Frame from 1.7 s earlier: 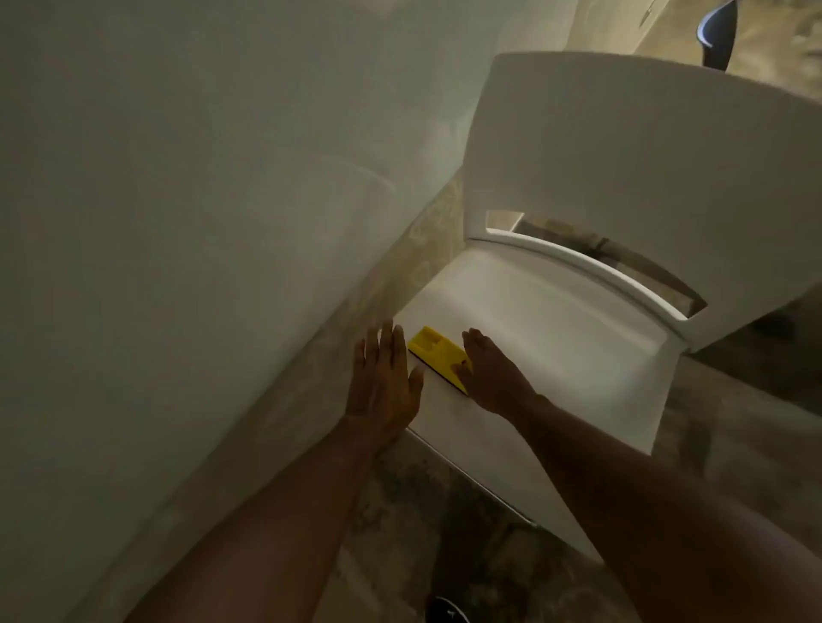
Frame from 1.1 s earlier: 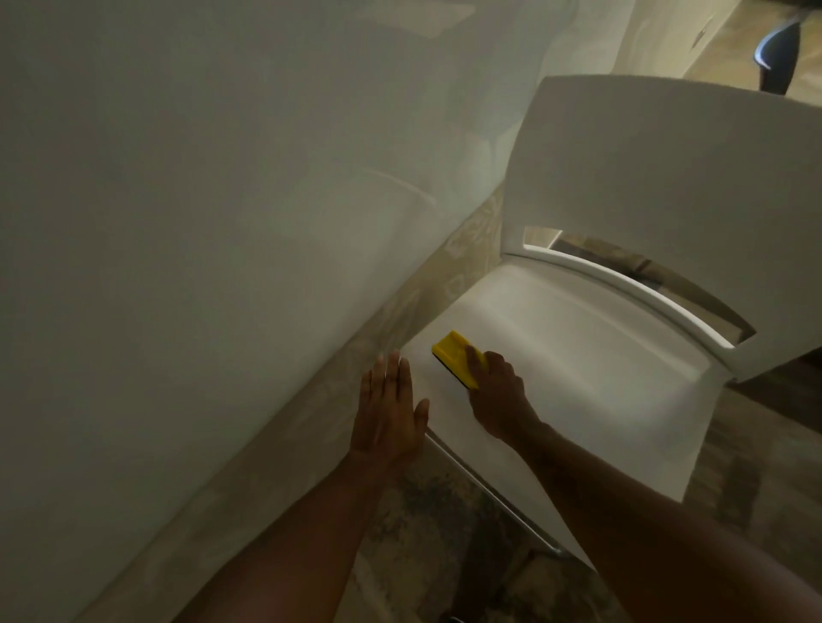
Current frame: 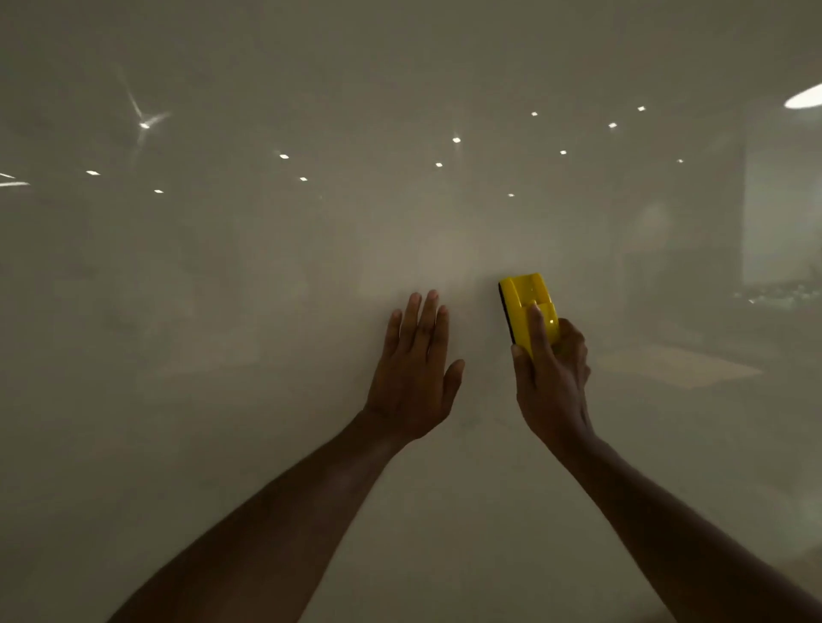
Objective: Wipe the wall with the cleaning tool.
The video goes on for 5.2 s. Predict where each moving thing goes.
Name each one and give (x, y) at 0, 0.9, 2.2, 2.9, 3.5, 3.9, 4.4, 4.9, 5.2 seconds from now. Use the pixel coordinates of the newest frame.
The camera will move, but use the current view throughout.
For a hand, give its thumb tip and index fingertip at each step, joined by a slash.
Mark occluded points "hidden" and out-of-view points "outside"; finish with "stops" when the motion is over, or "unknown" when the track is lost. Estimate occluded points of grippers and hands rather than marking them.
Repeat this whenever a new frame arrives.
yellow whiteboard eraser: (530, 315) (319, 106) (108, 220) (189, 357) (232, 228) (238, 246) (335, 201) (301, 120) (280, 93)
left hand: (459, 359)/(440, 309) (103, 196)/(54, 139) outside (45, 240)/(28, 198) (126, 205)/(107, 160) (132, 201)/(112, 161) (223, 178)/(203, 141) (240, 179)/(209, 145) (238, 182)/(201, 146)
right hand: (518, 351)/(538, 307) (312, 151)/(326, 95) (158, 257)/(105, 217) (229, 362)/(181, 349) (268, 255)/(228, 217) (280, 271)/(232, 241) (364, 238)/(337, 197) (340, 157)/(304, 112) (315, 140)/(282, 87)

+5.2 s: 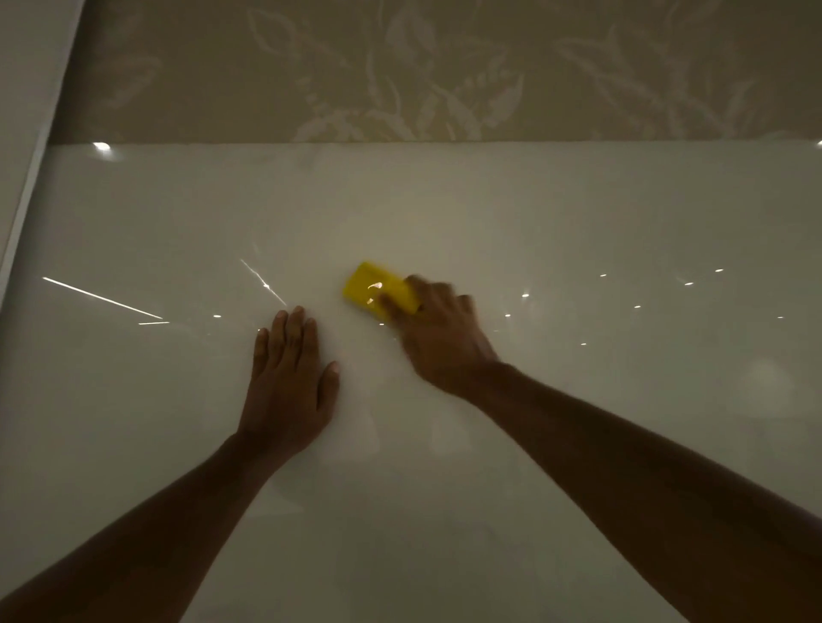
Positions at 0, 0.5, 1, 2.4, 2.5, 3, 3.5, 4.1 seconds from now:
yellow whiteboard eraser: (381, 293) (460, 422) (546, 416) (425, 425) (480, 414) (252, 477) outside outside
left hand: (332, 364)/(307, 330) (369, 365)/(350, 329) (379, 368)/(362, 328) (207, 425)/(203, 380) (194, 430)/(191, 384) (161, 461)/(164, 409) (182, 472)/(185, 420) (230, 506)/(229, 450)
right hand: (405, 328)/(383, 287) (484, 460)/(463, 420) (558, 462)/(554, 418) (430, 475)/(428, 432) (463, 462)/(486, 415) (272, 515)/(254, 478) outside outside

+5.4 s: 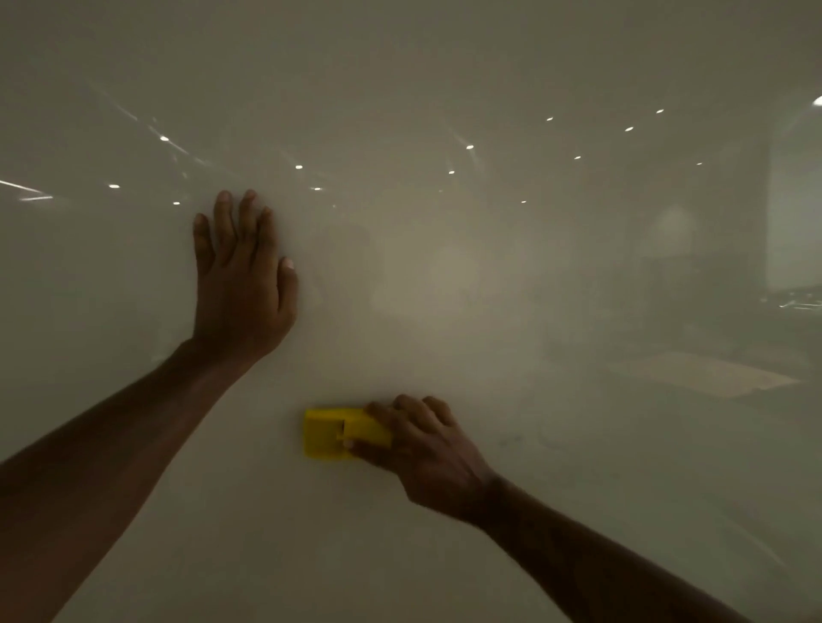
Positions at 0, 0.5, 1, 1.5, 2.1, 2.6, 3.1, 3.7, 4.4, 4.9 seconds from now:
yellow whiteboard eraser: (347, 433) (438, 397) (579, 398) (621, 335) (573, 314) (608, 445) (490, 474) (334, 484) (271, 390) (180, 171)
left hand: (281, 256)/(261, 209) (324, 252)/(301, 203) (354, 273)/(342, 224) (354, 279)/(343, 229) (353, 283)/(341, 234) (350, 323)/(342, 275) (348, 329)/(337, 275) (327, 326)/(312, 278) (119, 316)/(83, 266) (33, 298)/outside
right hand: (383, 445)/(347, 432) (466, 429)/(446, 400) (556, 435)/(578, 404) (588, 369)/(626, 334) (554, 355)/(582, 317) (586, 480)/(620, 453) (495, 514)/(501, 484) (358, 524)/(335, 496) (311, 418)/(270, 390) (216, 220)/(186, 169)

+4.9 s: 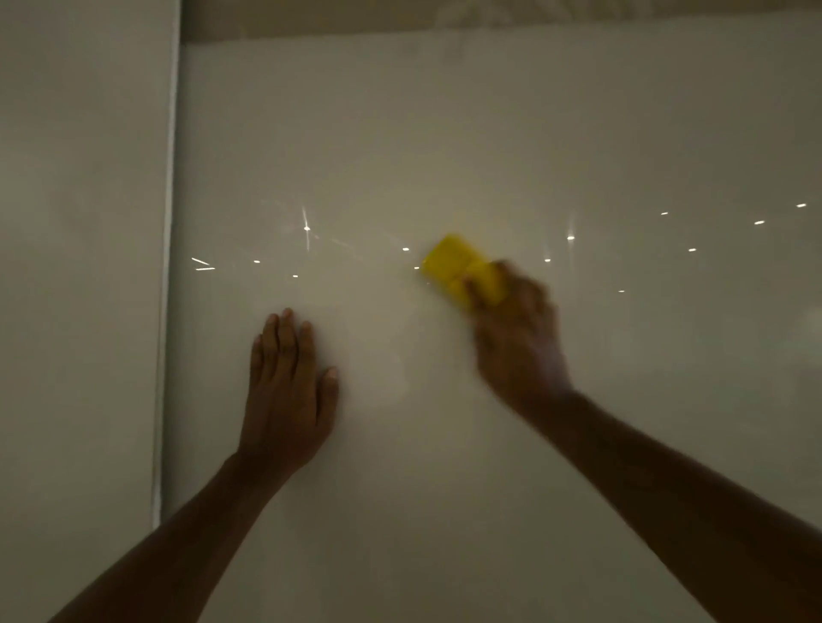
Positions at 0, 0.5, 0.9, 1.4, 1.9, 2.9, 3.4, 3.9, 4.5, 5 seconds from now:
yellow whiteboard eraser: (464, 274) (483, 123) (413, 101) (357, 320) (447, 434) outside (660, 294) (696, 506) outside (440, 390)
left hand: (327, 367)/(300, 324) (323, 340)/(300, 302) (325, 340)/(302, 300) (295, 366)/(274, 328) (331, 369)/(316, 326) (507, 329)/(486, 288) (504, 329)/(479, 287) (503, 362)/(480, 315) (408, 388)/(393, 339) (281, 390)/(275, 345)
right hand: (484, 315)/(470, 272) (477, 168)/(487, 112) (424, 145)/(416, 92) (394, 342)/(360, 316) (479, 457)/(449, 430) outside (700, 325)/(672, 292) (733, 533)/(709, 504) (800, 581)/outside (453, 445)/(441, 399)

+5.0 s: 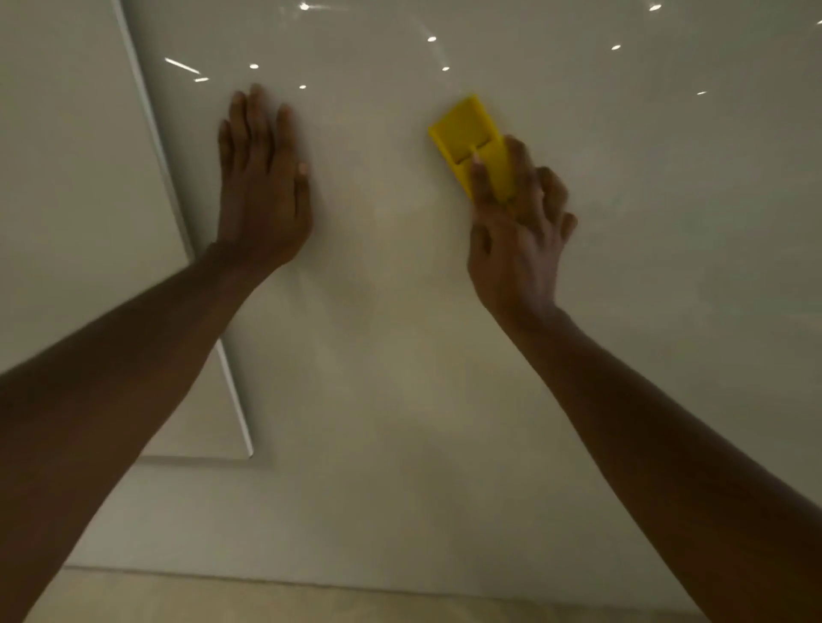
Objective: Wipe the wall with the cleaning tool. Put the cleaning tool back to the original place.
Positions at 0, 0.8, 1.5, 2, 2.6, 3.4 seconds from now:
yellow whiteboard eraser: (473, 150) (637, 274) outside (755, 507) outside outside
left hand: (294, 161)/(279, 106) (424, 199)/(401, 144) (621, 211)/(615, 155) (776, 335)/(790, 285) outside outside
right hand: (483, 215)/(473, 161) (650, 313)/(647, 278) outside (787, 541)/(760, 516) outside outside

